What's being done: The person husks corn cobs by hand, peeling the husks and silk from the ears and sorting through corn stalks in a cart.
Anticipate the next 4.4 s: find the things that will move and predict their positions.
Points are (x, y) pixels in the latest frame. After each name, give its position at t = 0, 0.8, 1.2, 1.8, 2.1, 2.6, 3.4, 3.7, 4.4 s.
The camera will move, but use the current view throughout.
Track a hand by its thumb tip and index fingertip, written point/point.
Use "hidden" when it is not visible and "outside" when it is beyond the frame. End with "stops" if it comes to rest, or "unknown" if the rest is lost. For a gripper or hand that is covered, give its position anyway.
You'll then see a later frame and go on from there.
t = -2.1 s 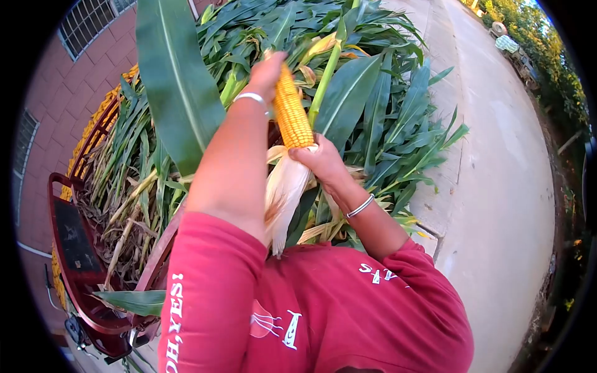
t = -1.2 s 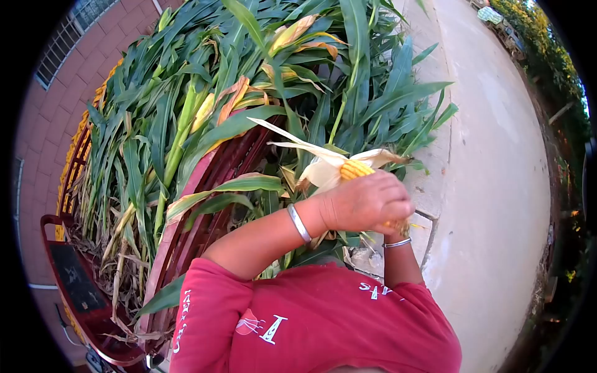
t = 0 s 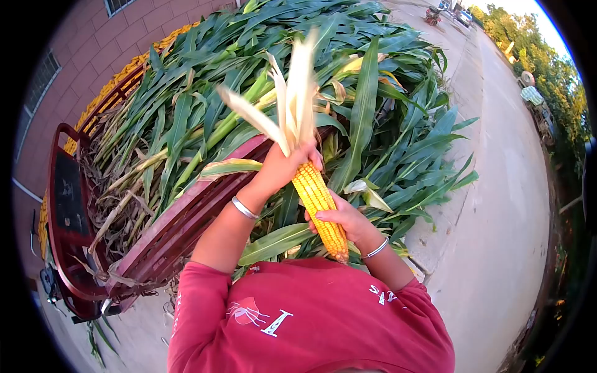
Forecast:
yellow corn cob: (320, 207) (298, 185) (333, 184) (308, 192) (304, 200) (293, 203) (289, 162) (300, 197) (363, 224)
bunch of pale corn husks: (291, 112) (245, 75) (202, 95) (269, 130) (269, 124) (254, 102) (233, 81) (249, 69) hidden
left hand: (313, 142)/(316, 150) (249, 80)/(258, 109) (216, 102)/(229, 129) (271, 165)/(288, 155) (274, 169)/(289, 160) (260, 128)/(257, 156) (253, 77)/(257, 98) (238, 94)/(241, 101) (353, 250)/(352, 228)
right hand: (317, 214)/(310, 193) (298, 201)/(285, 187) (331, 206)/(315, 184) (309, 211)/(308, 179) (313, 218)/(307, 190) (304, 235)/(296, 196) (271, 184)/(279, 171) (316, 214)/(323, 199) (366, 224)/(352, 223)

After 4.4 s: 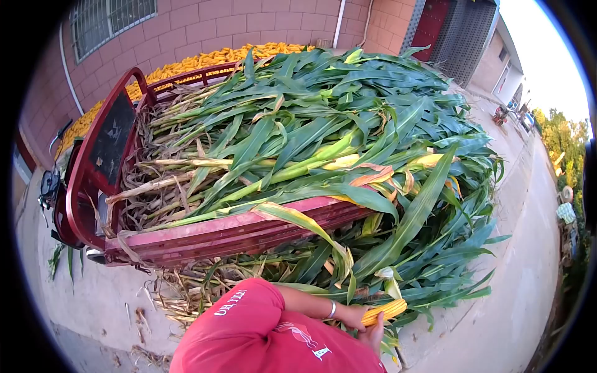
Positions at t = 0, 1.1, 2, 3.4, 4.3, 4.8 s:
leafy green corn stalk: (289, 173) (290, 171) (297, 159) (310, 152) (335, 168) (360, 203)
corn ear with dark tip: (331, 151) (331, 151) (337, 140) (349, 135) (378, 149) (390, 166)
left hand: (365, 331)/(372, 312) (277, 179)/(276, 172) (279, 171)/(285, 156) (291, 161)/(298, 150) (330, 177)/(340, 156) (334, 237)/(331, 210)
right hand: (386, 313)/(373, 307) (364, 292)/(359, 291) (381, 329)/(376, 330) (405, 295)/(401, 295) (395, 206)/(388, 203) (394, 173)/(385, 173)

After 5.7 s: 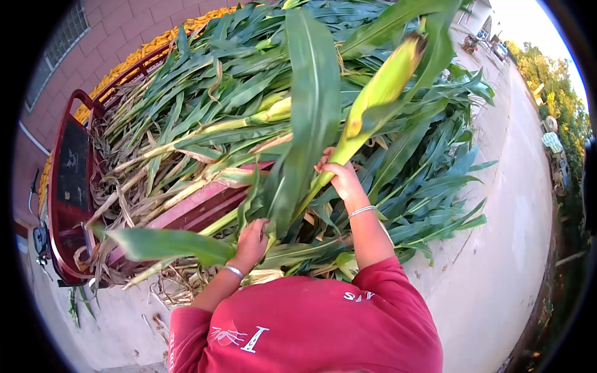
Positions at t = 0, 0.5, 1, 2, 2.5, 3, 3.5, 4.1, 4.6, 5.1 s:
leafy green corn stalk: (328, 173) (352, 224) (375, 229) (417, 232) (421, 242) (430, 227) (425, 220) (434, 210) (429, 209) (418, 207)
corn ear with dark tip: (384, 86) (405, 188) (421, 233) (413, 242) (403, 240) (401, 243) (393, 236) (392, 239) (393, 238) (389, 225)
left hand: (268, 235)/(268, 222) (267, 229)/(264, 216) (367, 231)/(371, 222) (435, 242)/(438, 241) (411, 208)/(415, 216) (432, 225)/(426, 216) (414, 210)/(410, 214) (422, 230)/(421, 225) (418, 225)/(415, 222) (386, 195)/(393, 207)
right hand: (327, 167)/(330, 154) (365, 217)/(361, 199) (350, 251)/(348, 233) (328, 265)/(336, 258) (330, 271)/(338, 265) (324, 295)/(328, 287) (321, 286)/(325, 281) (323, 281)/(325, 276) (322, 281)/(323, 276) (319, 284)/(320, 278)

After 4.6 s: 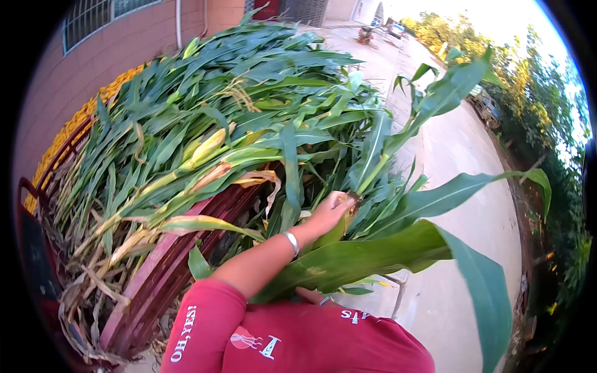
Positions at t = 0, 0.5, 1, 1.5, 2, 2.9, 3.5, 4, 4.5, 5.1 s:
leafy green corn stalk: (362, 188) (352, 192) (321, 185) (331, 174) (310, 183) (272, 174) (273, 177) (283, 180) (282, 188) (255, 197)
corn ear with dark tip: (338, 224) (330, 215) (323, 208) (338, 195) (333, 188) (264, 224) (258, 215) (258, 210) (244, 225) (213, 228)
left hand: (350, 199)/(348, 200) (313, 189)/(324, 196) (296, 185)/(308, 192) (313, 175)/(317, 194) (273, 258)/(271, 274) (263, 247)/(239, 219) (267, 249)/(259, 243) (272, 254)/(266, 250) (251, 300)/(244, 301) (230, 302)/(232, 304)
right hand: (297, 291)/(296, 287) (295, 295)/(295, 290) (312, 250)/(315, 235) (352, 169)/(354, 167) (353, 151)/(353, 148) (266, 194)/(266, 188) (274, 193)/(260, 186) (246, 209)/(256, 188) (229, 193)/(243, 176) (193, 193)/(206, 170)

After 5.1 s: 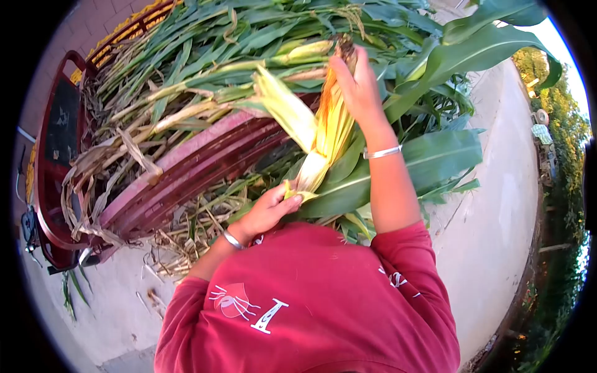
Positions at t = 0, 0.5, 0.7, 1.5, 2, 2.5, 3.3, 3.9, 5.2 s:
leafy green corn stalk: (396, 93) (399, 83) (406, 83) (418, 90) (428, 104) (415, 110) (395, 130) (368, 154) (424, 113)
corn ear with dark tip: (334, 104) (355, 105) (363, 110) (378, 128) (389, 141) (385, 143) (360, 139) (333, 121) (397, 146)
left hand: (302, 198)/(301, 201) (314, 203)/(308, 206) (320, 206)/(312, 209) (391, 85)/(399, 91) (392, 94)/(403, 97) (383, 94)/(392, 99) (349, 99)/(349, 97) (323, 138)/(316, 133) (408, 173)/(405, 139)
right hand: (335, 57)/(348, 48) (388, 71)/(365, 56) (397, 77)/(372, 61) (415, 98)/(407, 98) (405, 135)/(417, 105) (399, 146)/(413, 123) (427, 162)/(418, 174) (411, 220)/(395, 223) (385, 194)/(396, 180)

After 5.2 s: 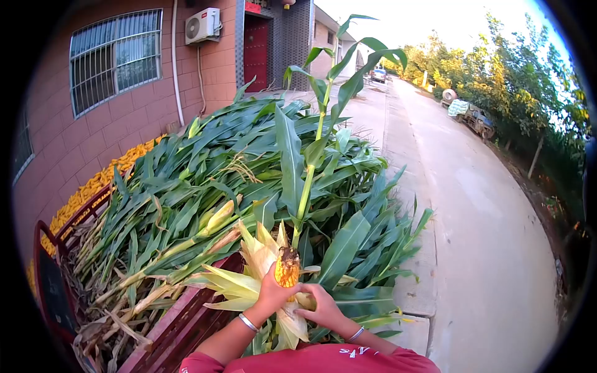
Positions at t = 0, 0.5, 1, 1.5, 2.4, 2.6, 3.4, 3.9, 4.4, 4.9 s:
leafy green corn stalk: (297, 233) (303, 224) (301, 226) (304, 226) (344, 242) (341, 247) (338, 252) (338, 252) hidden hidden
corn ear with dark tip: (287, 270) (294, 284) (300, 286) (293, 280) (309, 267) (326, 291) (308, 302) (285, 306) (238, 330) (224, 348)
left hand: (304, 284)/(291, 262) (309, 294)/(298, 274) (313, 297)/(303, 277) (305, 270)/(300, 256) (316, 272)/(313, 259) (327, 300)/(329, 279) (291, 272)/(290, 266) (228, 284)/(238, 279) (198, 310)/(200, 306) (182, 336)/(186, 329)
right hand: (299, 306)/(304, 291) (284, 314)/(293, 285) (285, 318)/(284, 295) (280, 310)/(288, 293) (333, 290)/(342, 278) (345, 287)/(350, 287) (305, 311)/(298, 286) (285, 314)/(273, 289) (237, 340)/(210, 313) (240, 353)/(210, 340)

